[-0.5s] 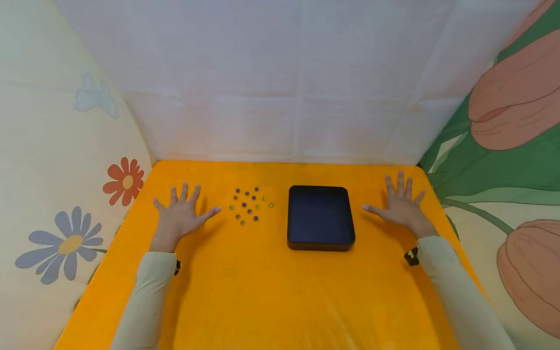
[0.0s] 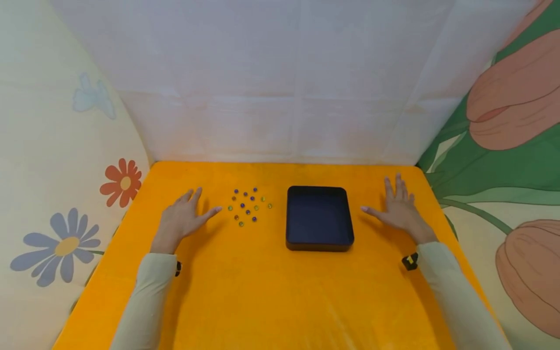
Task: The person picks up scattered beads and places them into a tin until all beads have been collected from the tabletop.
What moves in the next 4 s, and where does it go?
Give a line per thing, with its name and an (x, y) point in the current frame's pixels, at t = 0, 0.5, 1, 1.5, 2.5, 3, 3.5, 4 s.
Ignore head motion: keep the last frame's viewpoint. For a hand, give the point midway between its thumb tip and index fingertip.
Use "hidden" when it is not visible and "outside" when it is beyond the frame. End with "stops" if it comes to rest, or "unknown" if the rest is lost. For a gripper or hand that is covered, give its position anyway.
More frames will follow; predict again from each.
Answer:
left hand: (200, 198) (205, 200) (209, 202) (214, 205) (217, 207) (217, 206) (219, 208) (220, 210)
right hand: (366, 192) (364, 192) (357, 197) (344, 206) (327, 222) stops

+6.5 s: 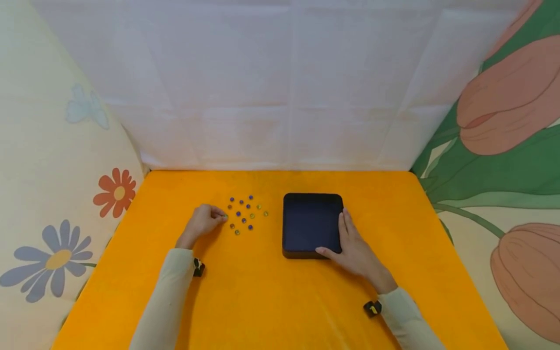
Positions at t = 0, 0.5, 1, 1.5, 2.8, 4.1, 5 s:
green glass bead: (226, 217) (227, 212) (234, 208) (241, 207) (267, 207) (294, 202) (307, 198)
left hand: (217, 218) (217, 212) (225, 208) (232, 208) (259, 208) (284, 202) (297, 198)

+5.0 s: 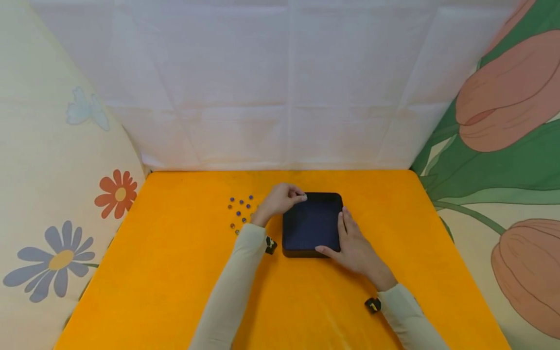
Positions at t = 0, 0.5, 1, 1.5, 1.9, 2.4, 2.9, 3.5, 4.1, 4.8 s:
green glass bead: (305, 196) (316, 196) (323, 196) (331, 200) (331, 202) (330, 202) (308, 230) stops
left hand: (296, 197) (307, 198) (315, 197) (323, 200) (323, 202) (323, 200) (324, 199) (315, 199) (297, 202) (261, 203)

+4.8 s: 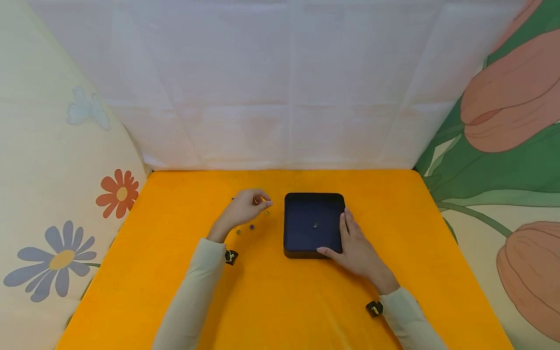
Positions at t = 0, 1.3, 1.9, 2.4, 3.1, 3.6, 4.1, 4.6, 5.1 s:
left hand: (263, 203) (230, 220) (226, 226) (225, 228) (224, 227) (224, 228) (224, 229) (225, 229) (223, 224)

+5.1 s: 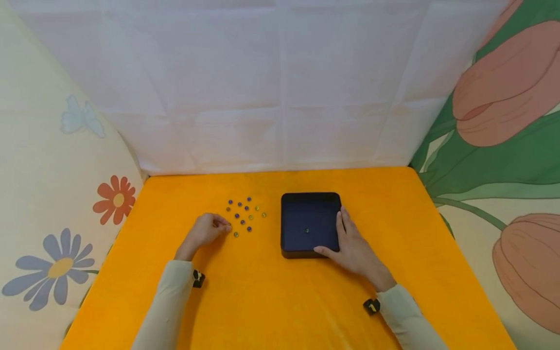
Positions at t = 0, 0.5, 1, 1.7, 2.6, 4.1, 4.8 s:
dark glass bead: (230, 227) (233, 221) (238, 218) (249, 212) (270, 206) (299, 199) (313, 197)
left hand: (220, 227) (224, 222) (228, 218) (241, 213) (262, 207) (291, 200) (305, 197)

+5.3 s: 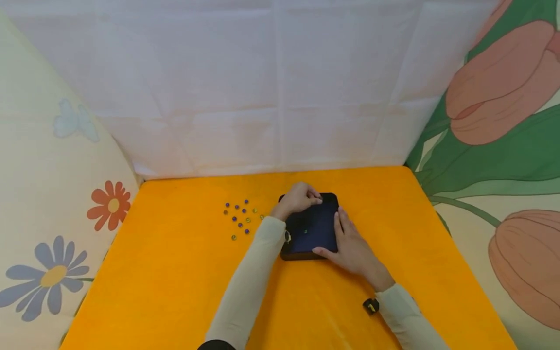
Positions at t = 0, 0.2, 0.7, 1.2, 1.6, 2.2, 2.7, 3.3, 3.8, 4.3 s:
dark glass bead: (320, 199) (321, 199) (324, 200) (300, 231) stops
left hand: (312, 200) (314, 200) (315, 200) (314, 200) (311, 200) (309, 199) (294, 203) (261, 213) (240, 221) (229, 236)

